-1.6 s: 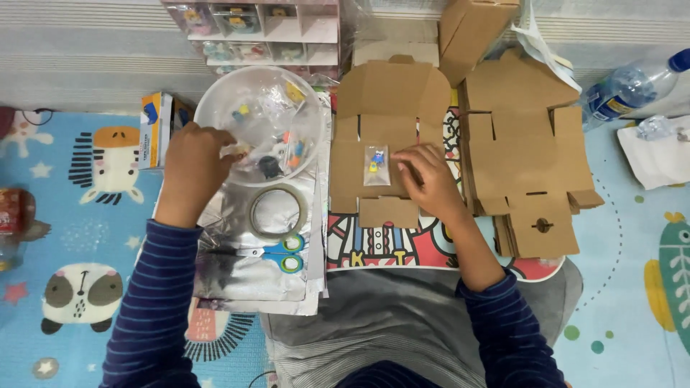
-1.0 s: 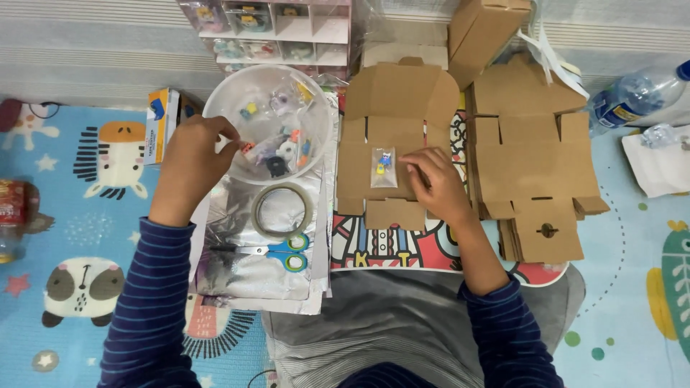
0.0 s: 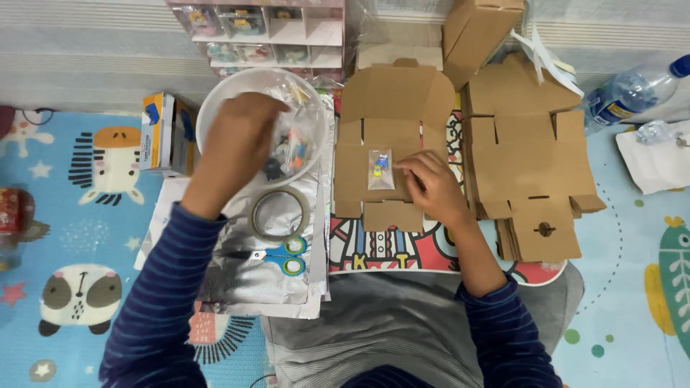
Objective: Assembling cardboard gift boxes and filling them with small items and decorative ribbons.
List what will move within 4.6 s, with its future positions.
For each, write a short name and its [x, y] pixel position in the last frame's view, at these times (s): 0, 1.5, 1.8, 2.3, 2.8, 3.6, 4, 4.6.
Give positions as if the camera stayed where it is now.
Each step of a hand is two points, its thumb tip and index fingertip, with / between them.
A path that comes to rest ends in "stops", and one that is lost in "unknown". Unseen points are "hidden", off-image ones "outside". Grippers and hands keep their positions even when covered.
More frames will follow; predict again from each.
clear packet with yellow-orange charm: [299, 96] [376, 134] [397, 168] [404, 173] [399, 180] [402, 179] stops
left hand: [264, 116]/[287, 109] [365, 146]/[375, 127] [387, 172]/[393, 159] [366, 183]/[378, 165] [372, 188]/[379, 165] [374, 189]/[381, 163] [375, 222]/[383, 195] [377, 246]/[387, 219]
right hand: [407, 168]/[394, 165] [417, 162]/[405, 158] [411, 164]/[406, 151] [415, 165]/[405, 159] [407, 179]/[406, 170] [400, 179]/[401, 159] [413, 197]/[413, 171] [403, 238]/[407, 208]

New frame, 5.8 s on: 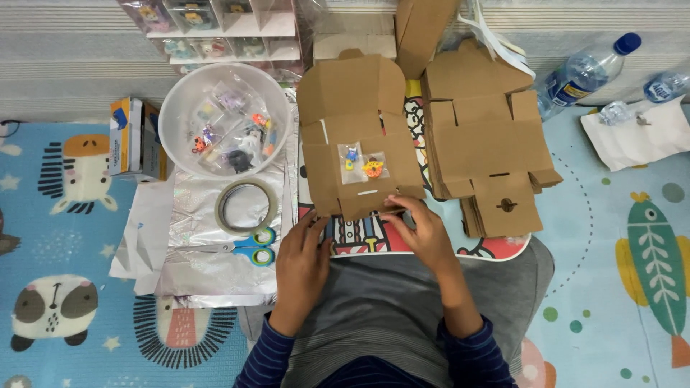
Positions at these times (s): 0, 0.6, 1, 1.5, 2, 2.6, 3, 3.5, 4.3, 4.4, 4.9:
brown cardboard folding gift box: [359, 151] [360, 152] [359, 147] [354, 145] [351, 145] [346, 141] [349, 141] [347, 142] [353, 149] stops
left hand: [327, 236]/[326, 215] [320, 226]/[330, 214] [325, 221]/[336, 207] [332, 217]/[329, 192] [335, 217]/[339, 195] [332, 216]/[337, 194] [332, 216]/[338, 194] [332, 215]/[330, 185] [307, 211]/[316, 192] [313, 206]/[329, 192] [343, 136]/[339, 112]
right hand: [384, 216]/[388, 198] [380, 214]/[387, 186] [379, 224]/[385, 220] [378, 208]/[368, 203] [327, 134]/[314, 122] [320, 126]/[314, 120] [321, 125]/[311, 111] [335, 131]/[327, 127] [354, 132]/[346, 130] stops

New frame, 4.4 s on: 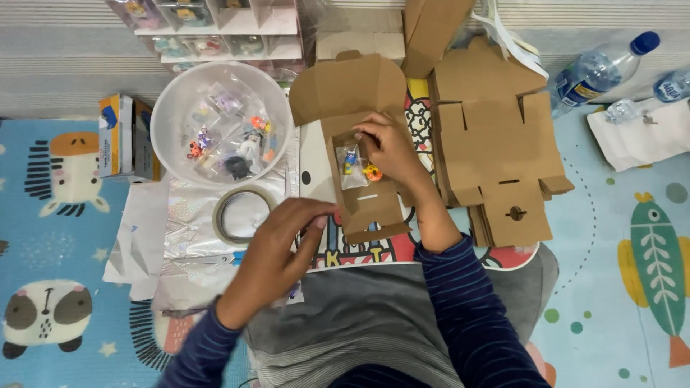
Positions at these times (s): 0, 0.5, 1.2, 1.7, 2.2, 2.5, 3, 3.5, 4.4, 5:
left hand: [321, 222]/[338, 207] [350, 144]/[346, 119] [343, 145]/[360, 135] [342, 146]/[355, 144] [341, 148]/[361, 138] [344, 149]/[366, 141] [350, 151]/[369, 143] stops
right hand: [361, 136]/[351, 134] [363, 138]/[355, 135] [395, 127]/[387, 122] [395, 119]/[410, 104] [375, 136]/[379, 128] [373, 141]/[375, 132] [374, 144]/[371, 137] [407, 199]/[395, 199] [386, 218]/[382, 207] [361, 212]/[363, 209]

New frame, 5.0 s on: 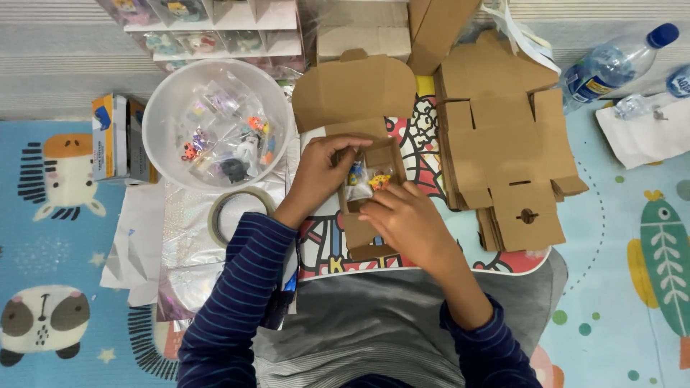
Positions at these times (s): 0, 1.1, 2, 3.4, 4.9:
right hand: [364, 215]/[366, 212] [412, 236]/[408, 227] [401, 239]/[406, 238] [382, 227]/[378, 218] [391, 195]/[399, 180]

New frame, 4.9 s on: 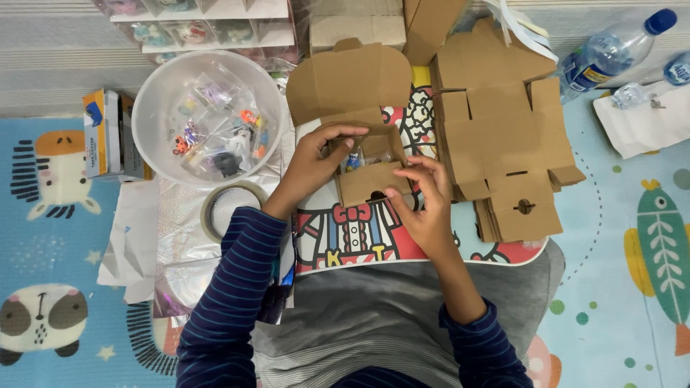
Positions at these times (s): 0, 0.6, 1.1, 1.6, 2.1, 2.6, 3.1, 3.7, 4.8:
left hand: [350, 144]/[365, 133] [344, 150]/[367, 132] [347, 150]/[367, 132] [342, 155]/[366, 138] [334, 155]/[365, 142] [336, 153]/[363, 136] [341, 156]/[366, 142] [339, 158]/[367, 135] [357, 152]/[369, 138]
right hand: [387, 187]/[396, 171] [375, 211]/[393, 167] [382, 204]/[388, 159] [385, 196]/[388, 153] stops

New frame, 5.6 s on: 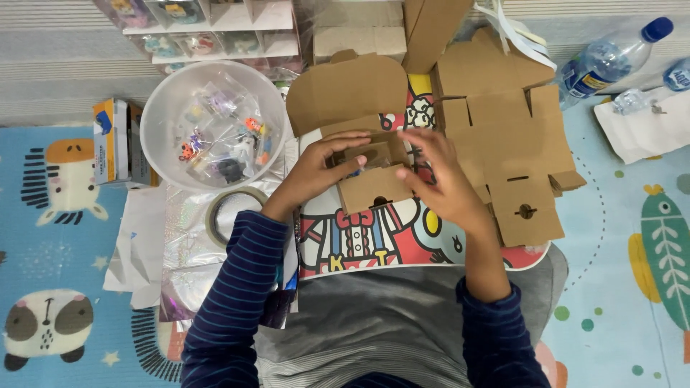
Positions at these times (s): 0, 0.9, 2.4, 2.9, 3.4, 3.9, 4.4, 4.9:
brown cardboard folding gift box: [368, 164] [366, 164] [366, 152] [363, 151] [366, 152] [367, 157] [363, 161] [368, 163]
left hand: [362, 163]/[369, 143] [342, 164]/[367, 141] [338, 135]/[319, 112] [340, 136]/[299, 105] [342, 146]/[323, 108] [335, 152]/[338, 113] [337, 141]/[339, 119] [355, 146]/[350, 104]
right hand: [397, 171]/[397, 130] [382, 122]/[397, 123] [392, 133]/[390, 110] [380, 139]/[390, 102] [379, 147]/[402, 109] [384, 146]/[401, 112] [374, 152]/[380, 130] [374, 150]/[400, 107]

